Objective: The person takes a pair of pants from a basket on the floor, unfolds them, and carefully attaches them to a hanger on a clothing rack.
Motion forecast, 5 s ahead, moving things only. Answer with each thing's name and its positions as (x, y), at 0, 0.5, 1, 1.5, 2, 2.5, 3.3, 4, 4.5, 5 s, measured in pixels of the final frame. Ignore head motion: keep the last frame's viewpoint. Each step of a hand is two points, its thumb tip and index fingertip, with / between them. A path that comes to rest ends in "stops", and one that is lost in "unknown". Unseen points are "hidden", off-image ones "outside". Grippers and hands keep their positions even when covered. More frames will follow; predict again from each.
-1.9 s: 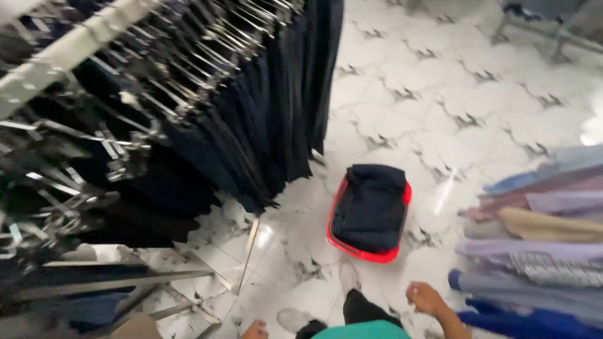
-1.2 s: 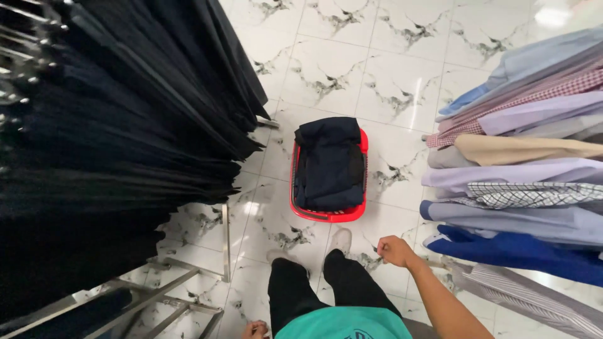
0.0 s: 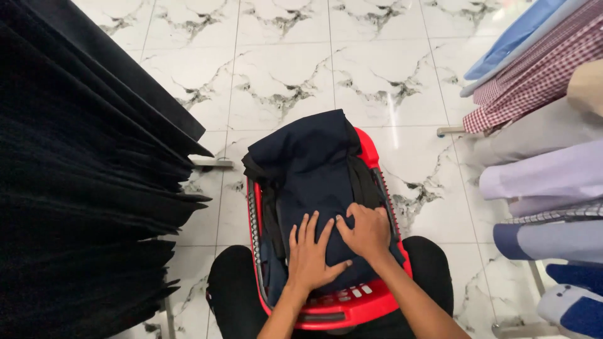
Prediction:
navy blue pants: (316, 193) (319, 198) (319, 215) (347, 188) (341, 217) (351, 222) (336, 248) (307, 267) (380, 307) (380, 307)
dark gray pants: hidden hidden hidden hidden hidden hidden (406, 297) (406, 297) (375, 223) (364, 213)
left hand: (350, 260)/(332, 219) (351, 266)/(336, 229) (349, 265)/(335, 230) (320, 240)/(306, 217) (339, 249)/(333, 224) (339, 254)/(333, 226) (296, 248)/(283, 225) (252, 255)/(269, 226) (296, 252)/(285, 237) (287, 252)/(285, 234)
right hand: (338, 214)/(351, 217) (323, 148)/(351, 123) (331, 169)/(335, 164) (395, 140)/(396, 119) (356, 276)/(350, 273) (398, 206)/(419, 195) (345, 252)/(361, 232) (324, 277)/(306, 255) (382, 212)/(410, 191) (382, 185)/(389, 188)

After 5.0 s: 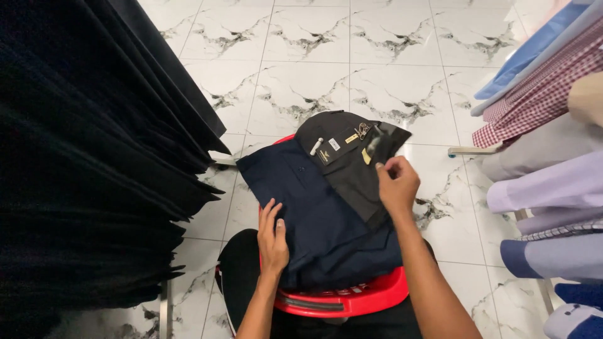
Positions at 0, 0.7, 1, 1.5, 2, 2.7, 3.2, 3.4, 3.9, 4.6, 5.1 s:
dark gray pants: (356, 165) (336, 150) (327, 152) (293, 193) (282, 177) stops
black pants with tags: hidden (373, 169) (373, 169) (373, 169) (367, 172) (325, 185) (379, 123) outside hidden hidden hidden
left hand: (284, 222)/(284, 207) (300, 225)/(286, 207) (299, 226)/(286, 208) (302, 236)/(292, 214) (299, 239)/(297, 216) (310, 242)/(288, 213) (317, 248)/(314, 215) (306, 232)/(301, 199) unknown
right hand: (381, 169)/(388, 171) (346, 201)/(358, 169) (349, 174)/(347, 163) (323, 251)/(308, 236) (387, 167)/(397, 174) (322, 231)/(308, 211) (396, 156)/(390, 158) (479, 99)/(467, 99) unknown

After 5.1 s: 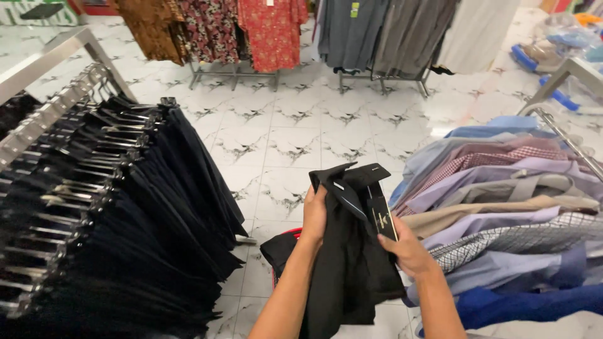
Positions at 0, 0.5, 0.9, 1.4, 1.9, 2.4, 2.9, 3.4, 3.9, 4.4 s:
black pants with tags: (351, 240) (326, 281) outside outside outside outside outside outside outside outside
left hand: (328, 178)/(334, 180) (298, 249)/(300, 252) outside outside outside outside outside outside outside outside
right hand: (384, 233)/(376, 207) (332, 266)/(328, 256) outside outside outside outside outside outside outside outside

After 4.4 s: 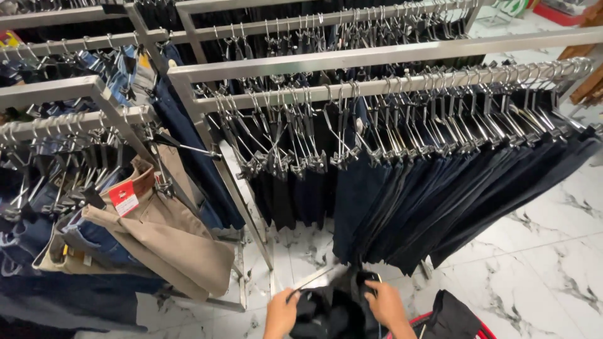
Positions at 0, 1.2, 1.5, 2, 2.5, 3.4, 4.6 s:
black pants with tags: (332, 306) (326, 291) (330, 297) (327, 315) (319, 298) (317, 304) (316, 286)
left hand: (297, 292)/(300, 291) (296, 291)/(296, 288) (288, 278)/(293, 274) (294, 297)/(297, 297) (286, 286)/(291, 298) (274, 270)/(282, 269) (275, 238)/(283, 227)
right hand: (367, 293)/(365, 281) (350, 300)/(349, 283) (364, 278)/(362, 262) (358, 307)/(350, 290) (349, 316)/(339, 286) (363, 282)/(357, 257) (362, 248)/(357, 228)

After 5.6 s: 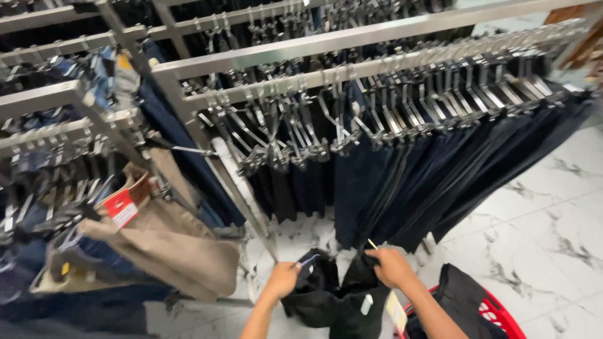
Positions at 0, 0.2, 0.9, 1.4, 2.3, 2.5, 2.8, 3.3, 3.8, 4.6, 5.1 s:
black pants with tags: (339, 297) (329, 278) (319, 256) (326, 293) (348, 265) (342, 264) (333, 266) (318, 279) (336, 285) (314, 274) (315, 267)
left hand: (297, 264)/(296, 275) (290, 235)/(290, 236) (263, 233)/(258, 221) (286, 252)/(291, 246) (335, 246)/(328, 232) (306, 233)/(308, 224) (301, 234)/(303, 228) (262, 250)/(265, 250) (305, 265)/(296, 283) (282, 257)/(287, 268) (268, 250)/(273, 259)
right hand: (378, 266)/(361, 250) (375, 238)/(363, 217) (371, 212)/(368, 190) (375, 241)/(364, 223) (357, 233)/(343, 227) (379, 250)/(367, 233) (369, 270)/(366, 261) (357, 237)/(351, 238) (359, 240)/(362, 255) (349, 265)/(351, 271) (346, 233)/(344, 232)

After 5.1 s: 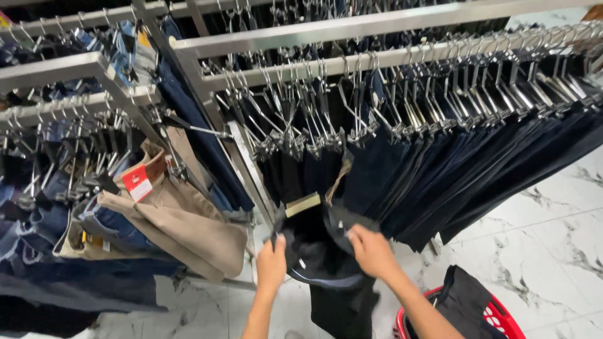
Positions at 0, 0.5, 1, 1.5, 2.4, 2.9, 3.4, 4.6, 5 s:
black pants with tags: (325, 259) (345, 270) (327, 253) (322, 253) (334, 231) (328, 237) (337, 253) (323, 248) (314, 253)
left hand: (279, 239)/(284, 248) (323, 268)/(329, 254) (318, 233)/(320, 207) (268, 242)/(278, 230) (297, 234)/(301, 217) (270, 228)/(266, 214) (307, 276)/(307, 255) (303, 228)/(308, 215) (269, 239)/(276, 230)
right hand: (359, 227)/(357, 226) (346, 222)/(349, 227) (363, 268)/(361, 270) (362, 222)/(356, 230) (385, 235)/(385, 236) (388, 234)/(384, 226) (370, 218)/(368, 223) (352, 269)/(356, 261) (359, 262)/(360, 255)

